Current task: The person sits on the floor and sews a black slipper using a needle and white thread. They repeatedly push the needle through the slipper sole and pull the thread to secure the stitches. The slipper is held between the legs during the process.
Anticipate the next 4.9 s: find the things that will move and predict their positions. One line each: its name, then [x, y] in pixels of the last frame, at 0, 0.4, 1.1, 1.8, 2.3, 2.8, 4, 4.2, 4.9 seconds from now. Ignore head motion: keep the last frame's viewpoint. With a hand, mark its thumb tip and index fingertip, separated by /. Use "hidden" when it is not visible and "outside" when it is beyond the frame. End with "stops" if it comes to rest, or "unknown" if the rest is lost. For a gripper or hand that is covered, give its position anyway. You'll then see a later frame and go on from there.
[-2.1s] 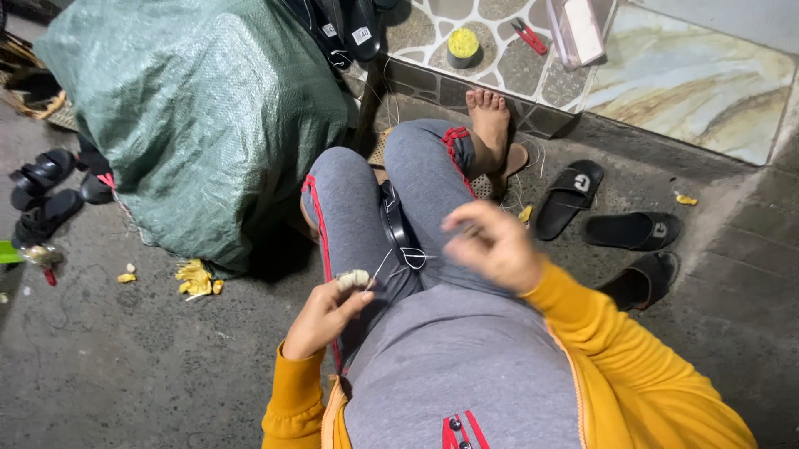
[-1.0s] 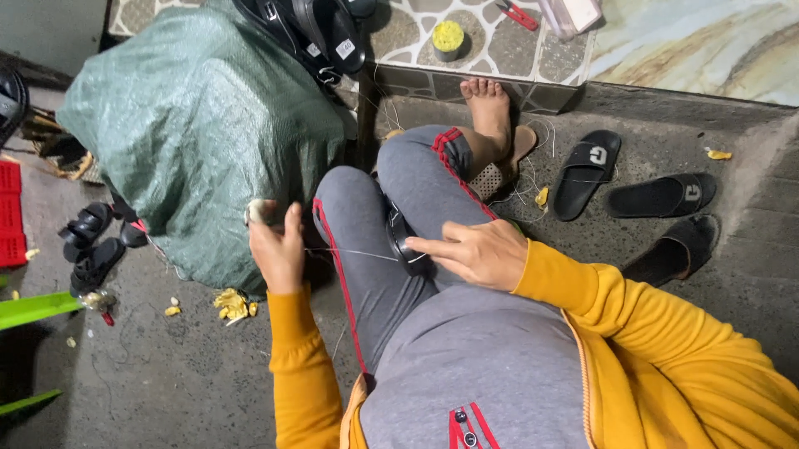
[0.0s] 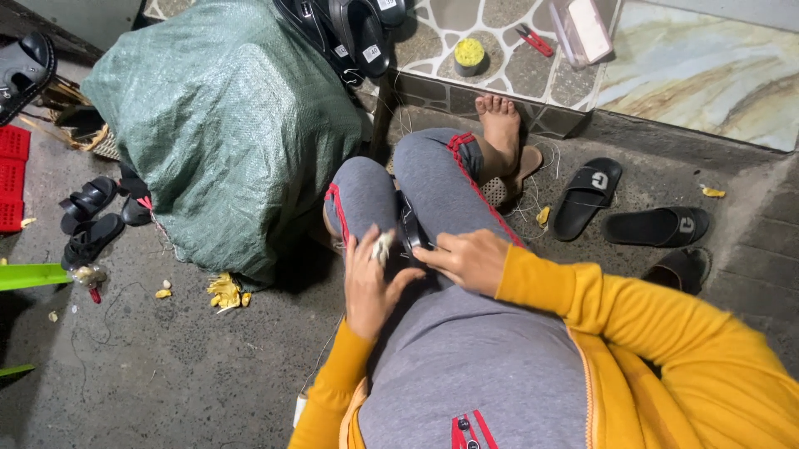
white thread: [398, 267] [404, 280] [432, 259] [434, 253] [404, 265] [420, 263] [411, 257] [408, 256] [407, 284]
left hand: [422, 273]/[394, 243] [397, 295]/[402, 289] [410, 263]/[394, 267] [425, 266]/[410, 284] [409, 293]/[396, 307] [380, 282]/[386, 285] [423, 275]/[403, 225] [426, 276]/[407, 229] [399, 307]/[404, 307]
right hand: [434, 264]/[418, 254] [445, 277]/[423, 267] [481, 265]/[457, 255] [468, 265]/[463, 253] [450, 264]/[441, 256] [445, 276]/[434, 256] [451, 254]/[420, 249] [447, 251]/[419, 251] [446, 285]/[425, 273]

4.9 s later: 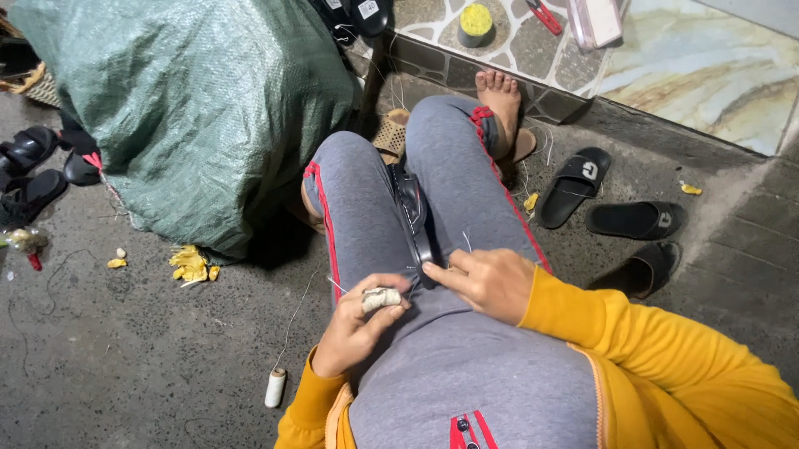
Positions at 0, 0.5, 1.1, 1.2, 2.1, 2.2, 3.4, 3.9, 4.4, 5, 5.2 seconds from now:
white thread: [411, 279] [414, 265] [414, 253] [422, 254] [406, 260] [415, 262] [371, 233] [405, 254] [407, 249] [412, 296] [408, 268]
left hand: [402, 304]/[406, 304] [413, 278]/[408, 250] [374, 240]/[358, 254] [394, 250]/[370, 263] [411, 296]/[395, 308] [412, 287]/[395, 288] [310, 153]/[304, 160] [426, 281]/[402, 216] [438, 276]/[410, 219] [407, 311]/[411, 309] [400, 274]/[406, 268]
right hand: [448, 280]/[428, 267] [454, 268]/[427, 256] [472, 274]/[449, 262] [472, 270]/[458, 260] [460, 250]/[447, 243] [522, 163]/[502, 153] [435, 246]/[422, 225] [463, 254]/[427, 246] [451, 255]/[425, 251] [451, 289]/[433, 280] [451, 280]/[430, 269]

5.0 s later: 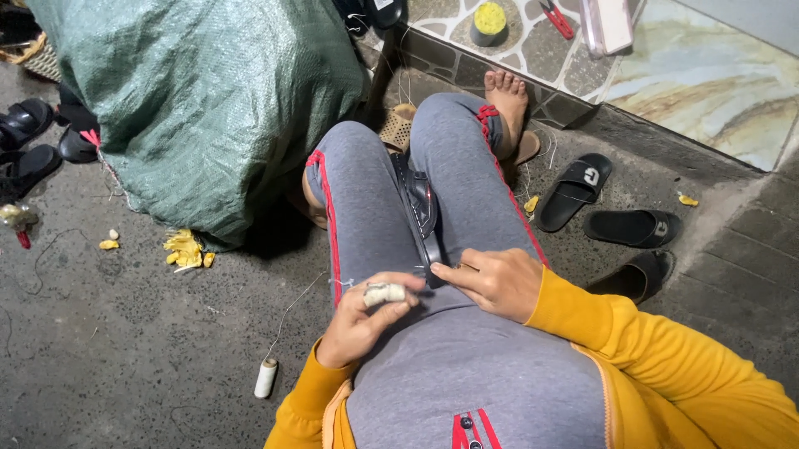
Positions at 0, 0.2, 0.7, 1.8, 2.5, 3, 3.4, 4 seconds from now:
wooden-handled sewing awl: [461, 267] [460, 259] [449, 252] hidden hidden hidden [465, 249] [483, 255]
white thread: [417, 289] [413, 261] [430, 256] [351, 258] [345, 260] [348, 261] [421, 246] [453, 255]
left hand: [411, 304]/[415, 303] [404, 267]/[411, 261] [417, 259]/[397, 268] [451, 273]/[419, 226] [448, 272]/[414, 221] [446, 280]/[409, 219] [444, 270]/[407, 220] [456, 265]/[437, 239]
right hand: [455, 284]/[437, 275] [455, 275]/[434, 264] [495, 263]/[457, 251] [474, 266]/[439, 256] [477, 265]/[441, 253] [468, 257]/[429, 254] [496, 267]/[460, 250] [521, 269]/[481, 253]

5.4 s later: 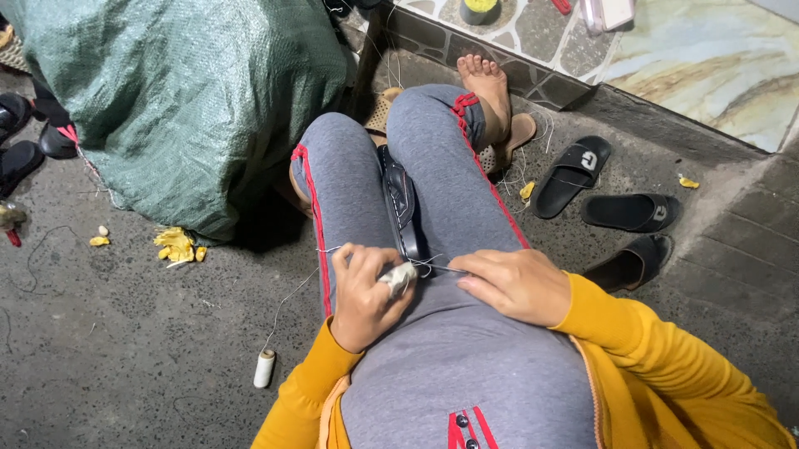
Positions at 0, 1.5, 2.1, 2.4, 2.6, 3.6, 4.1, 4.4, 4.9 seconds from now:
wooden-handled sewing awl: [452, 268] [461, 256] [464, 271] [449, 258] [438, 248] [500, 14] [511, 28] stops
white thread: [424, 264] [422, 268] [424, 270] [387, 217] [376, 217] [299, 179] stops
left hand: [416, 279]/[405, 278] [397, 281]/[383, 288] [373, 196]/[382, 214] [344, 105]/[354, 124] [307, 101]/[317, 120] [383, 171]/[369, 147] [381, 173]/[372, 153] [387, 170]/[378, 150] [392, 169]/[384, 152]
right hand: [462, 282]/[451, 268] [446, 270]/[437, 247] [455, 281]/[455, 281] [438, 260]/[441, 261] [426, 249]/[427, 247] [515, 24]/[497, 14] [539, 45]/[538, 44] [507, 131]/[484, 136] [497, 151]/[480, 150]

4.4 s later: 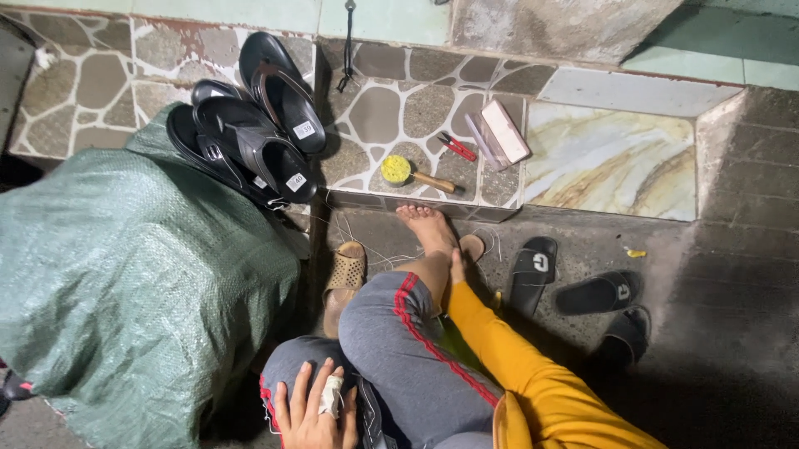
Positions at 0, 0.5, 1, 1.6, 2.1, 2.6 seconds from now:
left hand: [352, 386]/[339, 366] [356, 385]/[345, 368] [349, 391]/[342, 376] [351, 389]/[344, 376] [354, 389]/[346, 380] [354, 391]/[347, 385]
right hand: [462, 256]/[443, 261] [459, 266]/[444, 267] [463, 270]/[436, 269] [451, 275]/[436, 277] [450, 262]/[437, 274] [468, 254]/[472, 252]

